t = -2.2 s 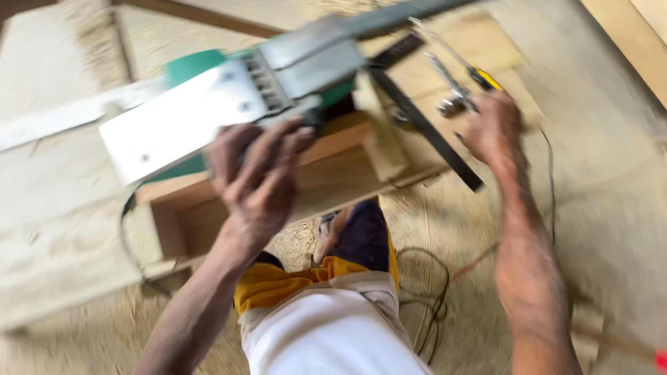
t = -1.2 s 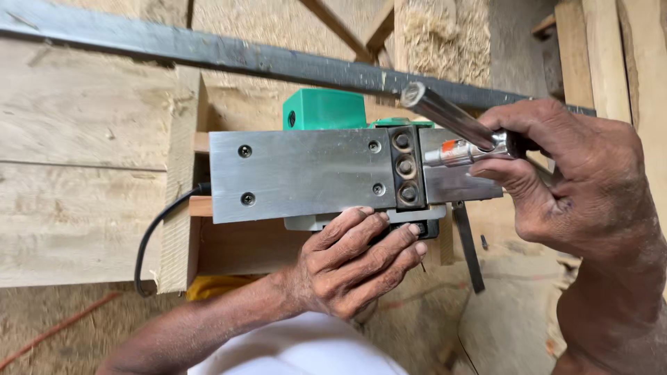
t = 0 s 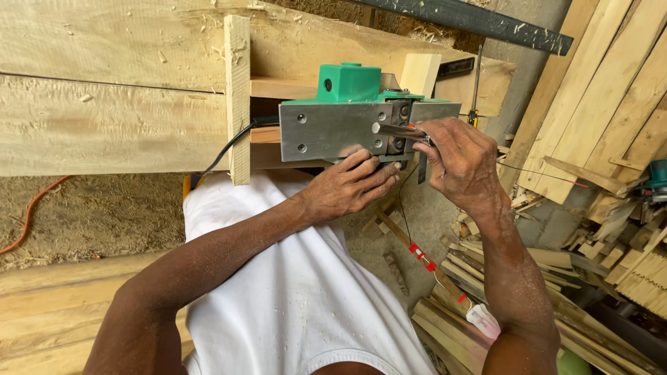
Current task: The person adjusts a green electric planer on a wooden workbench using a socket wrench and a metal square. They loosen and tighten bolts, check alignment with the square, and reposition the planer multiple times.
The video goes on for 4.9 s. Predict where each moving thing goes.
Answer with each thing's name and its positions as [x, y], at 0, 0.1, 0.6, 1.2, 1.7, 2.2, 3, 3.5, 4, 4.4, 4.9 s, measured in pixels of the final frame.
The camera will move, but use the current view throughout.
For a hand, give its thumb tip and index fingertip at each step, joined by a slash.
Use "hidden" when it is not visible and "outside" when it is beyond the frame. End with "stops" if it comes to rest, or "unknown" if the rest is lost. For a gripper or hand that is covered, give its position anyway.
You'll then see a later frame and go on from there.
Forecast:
chrome T-handle socket wrench: [409, 133] [403, 137] [422, 123] [428, 133] [430, 144] [428, 137] [438, 123] [442, 129] [472, 129] [432, 113] [418, 136]
left hand: [367, 190]/[392, 176] [367, 190]/[392, 176] [368, 191]/[392, 174] [404, 223]/[400, 217] [374, 210]/[379, 205] [388, 96]/[391, 95] [493, 63]/[482, 60] [501, 91]/[496, 95] [464, 77]/[463, 47] [372, 180]/[396, 162] [374, 185]/[385, 154]
right hand: [415, 145]/[420, 124] [414, 146]/[416, 125] [411, 135]/[422, 121] [417, 128]/[416, 131] [414, 153]/[435, 121] [416, 147]/[431, 134] [430, 137]/[423, 121] [437, 124]/[431, 113] [461, 141]/[459, 129] [437, 127]/[442, 111] [438, 136]/[422, 124]

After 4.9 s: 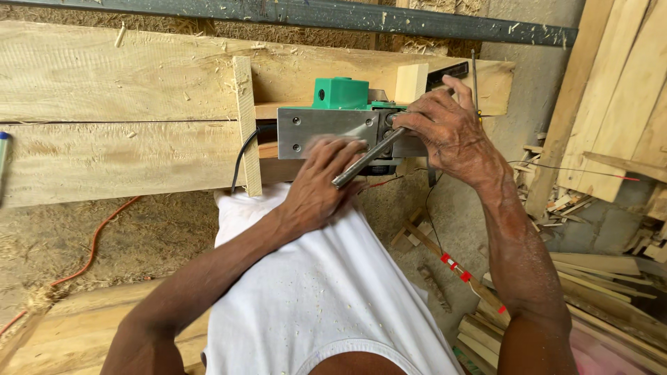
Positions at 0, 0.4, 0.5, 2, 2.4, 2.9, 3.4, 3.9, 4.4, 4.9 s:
chrome T-handle socket wrench: [396, 135] [401, 137] [399, 137] [391, 124] [396, 111] [413, 102] [423, 111] [435, 120] [417, 123] [403, 122]
left hand: [362, 183]/[367, 154] [363, 192]/[363, 177] [363, 189]/[363, 178] [354, 124]/[348, 129] [379, 71]/[381, 50] [394, 171]/[402, 143] [411, 183]/[421, 171] [375, 160]/[384, 153] [419, 66]/[413, 36] [448, 103]/[466, 86]
right hand: [416, 134]/[396, 124] [420, 141]/[400, 126] [422, 139]/[400, 126] [408, 134]/[396, 115] [395, 129]/[398, 104] [407, 124]/[404, 121] [409, 125]/[411, 113] [416, 128]/[450, 102] [421, 169]/[418, 166] [351, 151]/[345, 147]

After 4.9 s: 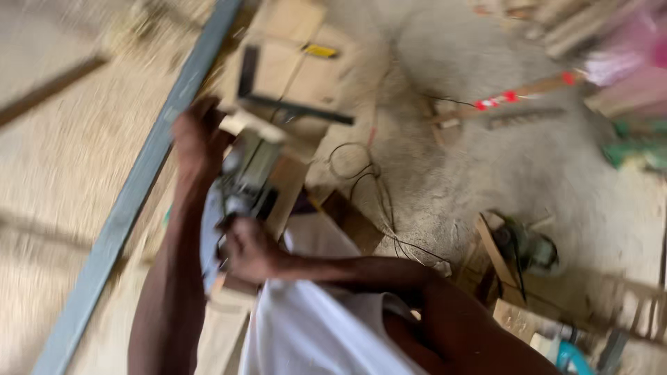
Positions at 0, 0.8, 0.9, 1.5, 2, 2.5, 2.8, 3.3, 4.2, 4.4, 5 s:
chrome T-handle socket wrench: [227, 177] [218, 184] [223, 183] [223, 179] [216, 178] [216, 177] [212, 176] [209, 176] [211, 179] [209, 177] [234, 212]
left hand: [229, 125]/[221, 101] [231, 250]/[217, 231] [232, 246]/[217, 226] [195, 233]/[194, 211] [163, 203]/[152, 190] [147, 189]/[91, 170] [145, 178]/[107, 159] [145, 172]/[115, 152] [192, 210]/[177, 196] [211, 192]/[206, 187] [212, 196]/[203, 190]
right hand: [230, 236]/[226, 238] [238, 167]/[231, 166] [238, 164]/[215, 162] [235, 163]/[230, 157] [230, 182]/[249, 172] [237, 181]/[260, 177] [232, 181]/[253, 184] [228, 183]/[243, 186] [215, 189]/[223, 180] [218, 186]/[222, 178] [251, 210]/[233, 205]

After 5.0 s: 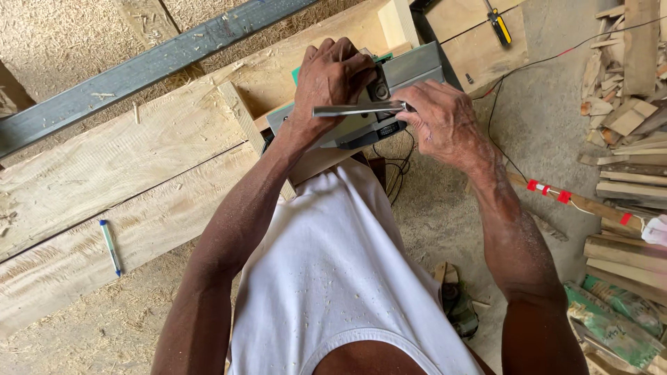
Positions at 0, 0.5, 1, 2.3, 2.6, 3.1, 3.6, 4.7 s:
chrome T-handle socket wrench: [388, 106] [393, 117] [400, 95] [402, 108] [406, 105] [406, 106] [400, 107] [405, 112]
left hand: [371, 76]/[368, 65] [339, 191]/[342, 154] [369, 57]/[361, 22] [345, 110]/[355, 108] [366, 74]/[364, 51] [425, 31]/[426, 32] [433, 73]/[425, 68] [385, 159]/[380, 135]
right hand: [401, 117]/[397, 99] [418, 115]/[387, 116] [390, 110]/[393, 102] [435, 102]/[445, 99] [426, 130]/[432, 139] [397, 143]/[384, 166] [384, 129]/[366, 143] [399, 110]/[406, 97]

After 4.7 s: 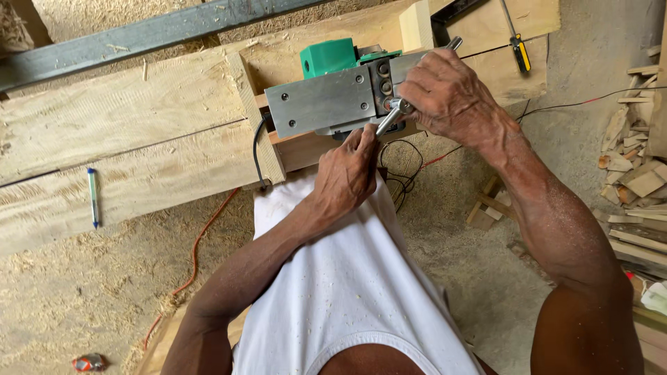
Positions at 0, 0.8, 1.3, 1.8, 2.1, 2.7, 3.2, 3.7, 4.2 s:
chrome T-handle socket wrench: [401, 107] [403, 108] [403, 106] [401, 107] [401, 107] [391, 89] [389, 93] [385, 82] [391, 78]
left hand: [374, 152]/[373, 127] [366, 132]/[368, 115] [369, 125]/[362, 116] [363, 122]/[365, 107] [371, 123]/[364, 118] [361, 149]/[376, 129] [351, 150]/[374, 128] [335, 70]/[340, 73] [342, 37]/[352, 40]
right hand: [396, 105]/[405, 93] [387, 122]/[416, 106] [383, 120]/[413, 105] [380, 118]/[408, 104] [383, 118]/[400, 99] [384, 96]/[396, 81] [406, 97]/[392, 77] [400, 98]/[401, 76] [398, 93]/[411, 100]

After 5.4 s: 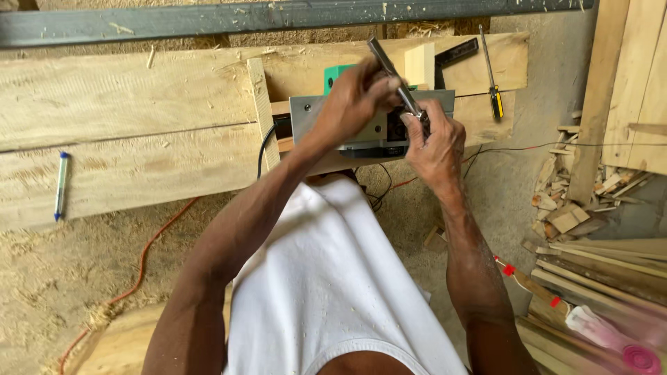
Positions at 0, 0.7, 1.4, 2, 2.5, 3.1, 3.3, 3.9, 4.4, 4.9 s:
chrome T-handle socket wrench: [413, 106] [406, 89] [409, 94] [408, 93] [406, 91] [528, 80] [534, 97] [489, 111] [487, 105] [482, 111]
left hand: [392, 80]/[391, 77] [373, 164]/[394, 148] [362, 80]/[364, 75] [366, 75]/[365, 70] [368, 66]/[366, 63] [388, 162]/[410, 149] [390, 158]/[414, 147] [390, 157]/[409, 149] [392, 157]/[401, 153] [391, 160]/[399, 157]
right hand: [406, 110]/[415, 109] [406, 98]/[412, 90] [400, 107]/[409, 85] [399, 105]/[414, 86] [397, 101]/[415, 90] [514, 79]/[512, 85] [532, 90]/[528, 99] [488, 107]/[483, 119] [487, 111]/[490, 108] [450, 142]/[460, 138]

